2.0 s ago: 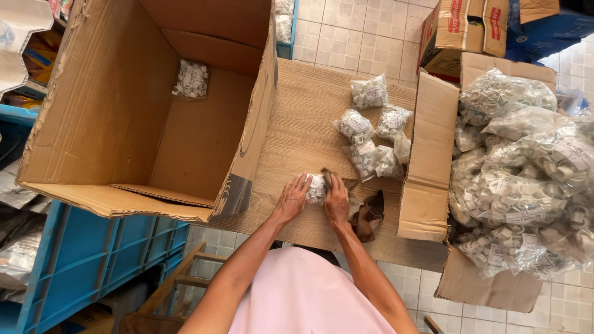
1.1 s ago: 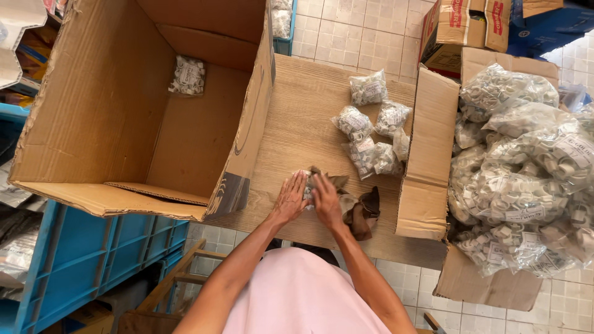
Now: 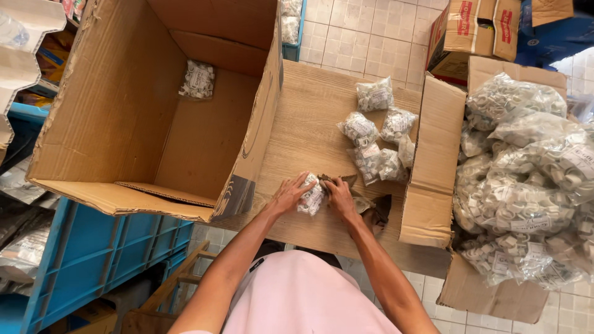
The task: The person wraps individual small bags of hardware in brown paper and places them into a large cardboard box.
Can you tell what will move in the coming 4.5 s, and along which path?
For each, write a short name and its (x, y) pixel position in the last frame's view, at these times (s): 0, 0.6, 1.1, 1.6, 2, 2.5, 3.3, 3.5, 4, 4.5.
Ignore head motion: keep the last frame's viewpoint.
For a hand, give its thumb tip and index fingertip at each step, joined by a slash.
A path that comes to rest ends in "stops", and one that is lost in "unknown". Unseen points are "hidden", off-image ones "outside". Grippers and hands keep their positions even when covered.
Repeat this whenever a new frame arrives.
left hand: (304, 204)/(317, 183) (314, 210)/(308, 188) (321, 208)/(311, 182) (306, 190)/(301, 190) (296, 190)/(304, 169) (313, 205)/(312, 176) (312, 203)/(313, 175) (304, 202)/(319, 179) (314, 201)/(315, 177) (307, 202)/(319, 179)
right hand: (326, 190)/(323, 182) (311, 188)/(305, 175) (341, 206)/(346, 185) (328, 189)/(327, 172) (327, 202)/(326, 188) (316, 201)/(318, 186) (328, 200)/(328, 182) (330, 212)/(327, 196) (331, 197)/(329, 181) (334, 200)/(330, 186)

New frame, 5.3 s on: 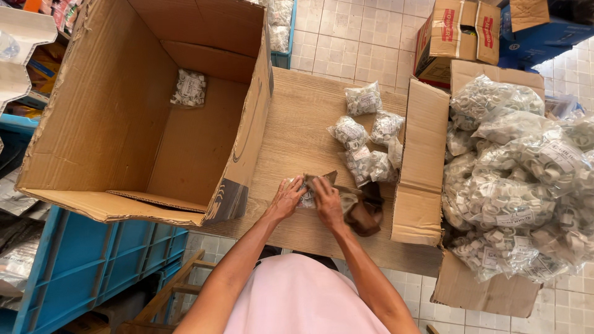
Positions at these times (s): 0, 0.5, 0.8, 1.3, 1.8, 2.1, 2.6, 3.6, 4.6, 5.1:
small clear bag of white clips: (306, 193) (307, 195) (312, 197) (308, 191) (304, 186) (310, 190) (307, 188) (311, 185) (313, 191) (325, 213)
brown cloth rag: (354, 204) (353, 204) (360, 210) (353, 204) (349, 201) (355, 201) (353, 203) (350, 203) (371, 209) (371, 209)
left hand: (298, 203)/(311, 186) (297, 203)/(308, 194) (296, 201)/(313, 194) (313, 206)/(303, 184) (302, 202)/(302, 176) (303, 206)/(302, 174) (302, 205)/(299, 167) (297, 202)/(303, 174) (307, 211)/(303, 185) (307, 221)/(314, 208)
right hand: (314, 193)/(310, 178) (315, 197)/(314, 182) (326, 191)/(324, 176) (312, 194)/(311, 179) (305, 192)/(304, 179) (324, 175)/(324, 165) (324, 187)/(320, 180) (314, 207)/(308, 195) (313, 187)/(330, 179) (322, 223)/(314, 199)

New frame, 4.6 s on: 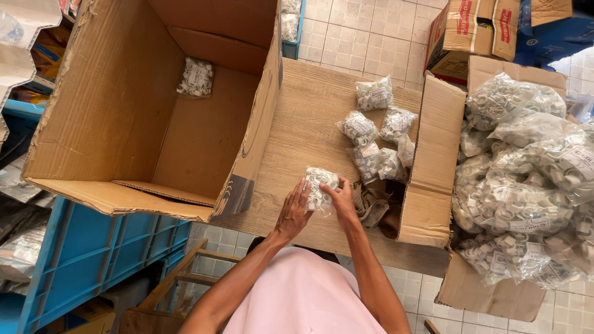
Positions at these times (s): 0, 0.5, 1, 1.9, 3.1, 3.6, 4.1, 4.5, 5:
small clear bag of white clips: (320, 189) (334, 216) (266, 171) (221, 85) (218, 82) (227, 89) stops
small clear bag of white clips: (366, 161) (366, 161) (366, 161) (366, 161) (366, 161) (366, 161) (366, 161) (360, 165) (329, 196)
left hand: (313, 209)/(310, 183) (316, 224)/(323, 212) (239, 182)/(269, 166) (210, 98)/(211, 95) (214, 106)/(217, 93) (258, 124)/(252, 129) (330, 213)/(335, 208) (320, 217)/(326, 211) (323, 203)/(322, 182)
right hand: (321, 185)/(338, 177) (330, 226)/(323, 201) (283, 178)/(279, 147) (218, 86)/(237, 79) (212, 54)/(208, 34) (320, 168)/(320, 153) (357, 200)/(362, 186) (357, 182)/(364, 162) (345, 207)/(344, 194)

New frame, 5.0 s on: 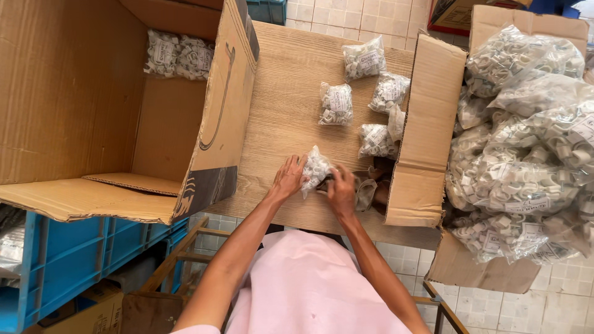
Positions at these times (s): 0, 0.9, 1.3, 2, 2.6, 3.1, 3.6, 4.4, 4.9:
brown cloth rag: (360, 189) (343, 174) (345, 170) (346, 157) (350, 158) (340, 159) (335, 159) (350, 175) (347, 175)
left hand: (308, 179)/(306, 157) (303, 185)/(303, 168) (302, 186)/(306, 164) stops
right hand: (332, 181)/(329, 169) (307, 176)/(307, 161) (314, 162)/(308, 152) (326, 146)/(322, 144) (329, 154)/(329, 150) (318, 155)/(317, 151) (312, 160)/(311, 155) (320, 170)/(330, 158) (314, 166)/(307, 157)

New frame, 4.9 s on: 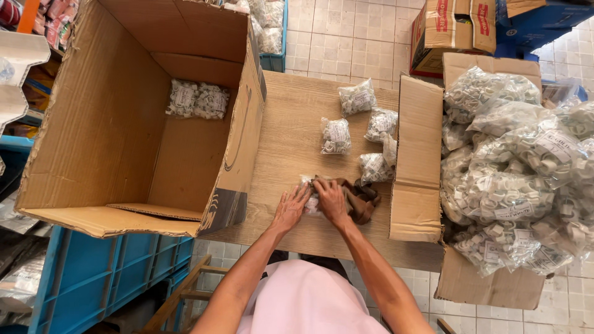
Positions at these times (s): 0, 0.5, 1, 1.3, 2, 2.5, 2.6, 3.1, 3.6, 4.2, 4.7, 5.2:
brown cloth rag: (351, 198) (352, 187) (341, 186) (349, 181) (347, 194) (352, 194) (355, 194) (351, 193) (353, 197) (359, 201) (350, 189) (349, 189)
right hand: (320, 191)/(313, 182) (328, 176)/(324, 176) (312, 176)/(307, 179) (321, 171)/(321, 175) (317, 184)/(311, 178) (330, 183)/(327, 181) (330, 179)/(326, 177) (319, 183)/(313, 180) (344, 185)/(347, 181) (340, 189)/(342, 177) (322, 177)/(318, 182) (322, 181)/(319, 175)

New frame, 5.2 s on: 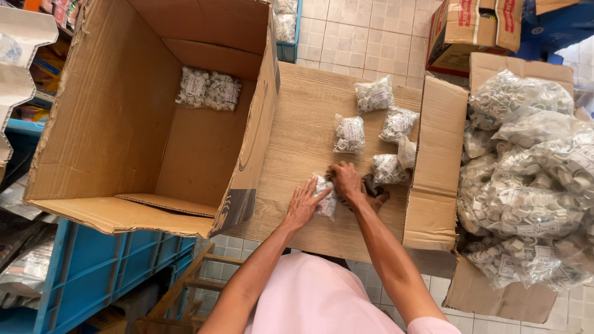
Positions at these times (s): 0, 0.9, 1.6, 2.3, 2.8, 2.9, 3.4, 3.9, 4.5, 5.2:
brown cloth rag: (360, 189) (361, 189) (370, 205) (371, 210) (371, 211) (370, 208) (373, 207) (369, 212) (370, 215) (367, 210)
left hand: (320, 210)/(331, 190) (320, 209)/(329, 190) (320, 209)/(326, 188) (321, 209)/(325, 186) (321, 209)/(325, 185) (321, 210)/(324, 185) (321, 210)/(324, 184) (319, 210)/(324, 184) (317, 215)/(323, 188) (318, 215)/(320, 178)
right hand: (332, 179)/(330, 172) (341, 179)/(335, 178) (350, 197)/(348, 184) (343, 222)/(339, 210) (344, 211)/(340, 200) (338, 203)/(336, 185) (341, 197)/(337, 185) (330, 210)/(329, 195) (329, 219)/(329, 206) (331, 203)/(328, 198)

